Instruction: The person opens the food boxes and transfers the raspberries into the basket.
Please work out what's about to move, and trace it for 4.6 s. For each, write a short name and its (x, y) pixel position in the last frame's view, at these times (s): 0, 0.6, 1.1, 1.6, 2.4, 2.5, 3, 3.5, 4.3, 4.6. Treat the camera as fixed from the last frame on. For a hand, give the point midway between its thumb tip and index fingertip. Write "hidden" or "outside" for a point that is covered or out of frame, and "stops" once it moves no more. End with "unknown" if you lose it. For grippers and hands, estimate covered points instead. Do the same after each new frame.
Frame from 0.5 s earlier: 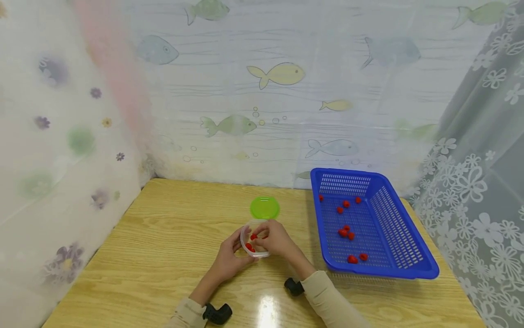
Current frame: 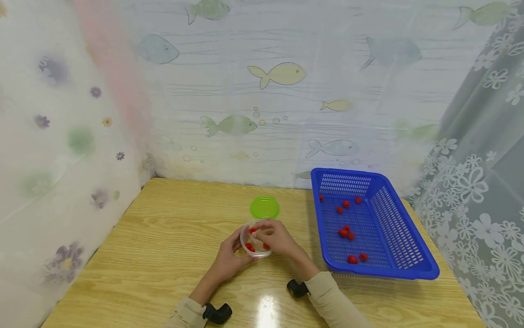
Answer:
red raspberry: (252, 231) (262, 217) (263, 216) (271, 214) (314, 191) (319, 190) (343, 183) (349, 182) (353, 181) (354, 181)
right hand: (250, 232) (258, 219) (261, 216) (268, 215) (311, 192) (316, 191) (338, 184) (346, 184) (350, 183) (351, 183)

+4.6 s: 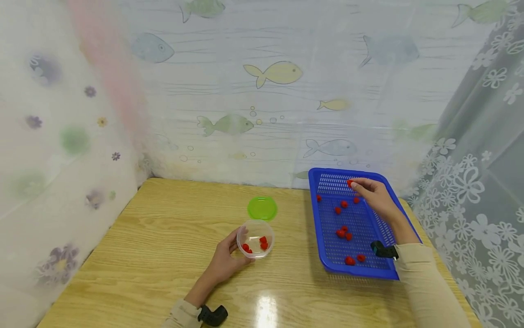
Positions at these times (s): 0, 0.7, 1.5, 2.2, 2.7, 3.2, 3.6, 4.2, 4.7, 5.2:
red raspberry: (350, 183) (349, 213) stops
red raspberry: (263, 240) (263, 240) (263, 240) (263, 240) (260, 238) (262, 240) (262, 241) (255, 239) (254, 235) (255, 227)
right hand: (348, 183) (349, 180) (299, 198) (260, 240) (254, 242) (259, 244) (261, 247) (252, 244) (249, 238) (251, 230)

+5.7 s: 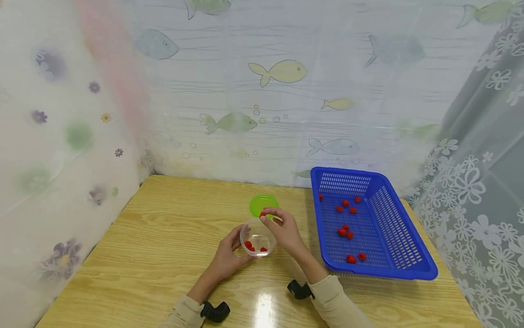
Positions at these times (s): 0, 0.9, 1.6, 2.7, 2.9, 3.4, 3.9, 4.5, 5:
red raspberry: (263, 214) (270, 212) (299, 195) (350, 173) (350, 173) (353, 174) (351, 220) stops
right hand: (259, 215) (266, 213) (297, 194) (346, 171) (347, 172) (350, 173) (352, 171) (322, 178) (276, 212)

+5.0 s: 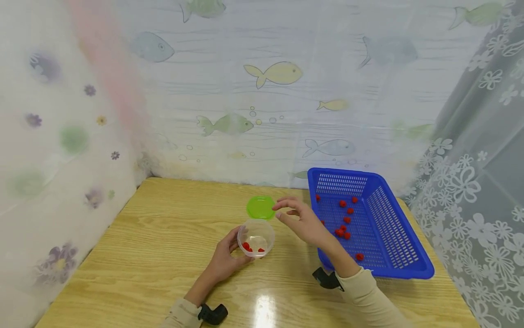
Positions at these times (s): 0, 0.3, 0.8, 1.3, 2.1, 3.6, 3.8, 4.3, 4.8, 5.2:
right hand: (272, 212) (257, 228) (250, 233) (245, 240) (247, 242) (245, 244) (244, 245) (245, 244) (242, 243) (241, 245)

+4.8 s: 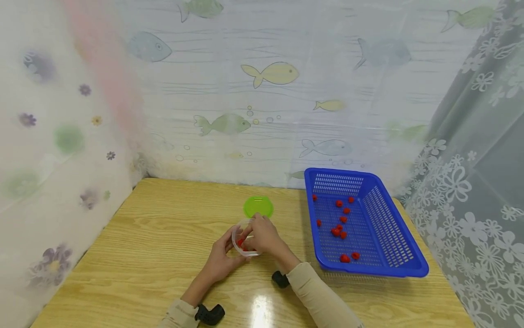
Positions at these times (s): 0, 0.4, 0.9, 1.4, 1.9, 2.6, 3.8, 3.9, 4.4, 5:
red raspberry: (240, 242) (240, 243) (242, 241) (243, 235) (246, 230) (250, 221) (268, 197) (273, 195) (293, 187) (324, 183)
right hand: (240, 243) (238, 245) (240, 244) (240, 239) (244, 233) (248, 223) (266, 199) (270, 197) (291, 188) (321, 184)

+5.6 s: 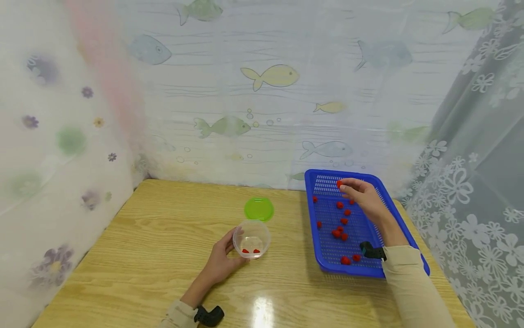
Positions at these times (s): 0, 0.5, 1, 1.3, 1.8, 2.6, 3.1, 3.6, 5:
red raspberry: (340, 184) (344, 183) (353, 181) (328, 213) stops
right hand: (337, 186) (342, 184) (349, 182) (352, 182) (339, 184) (266, 218) (248, 234) (243, 243) (245, 253)

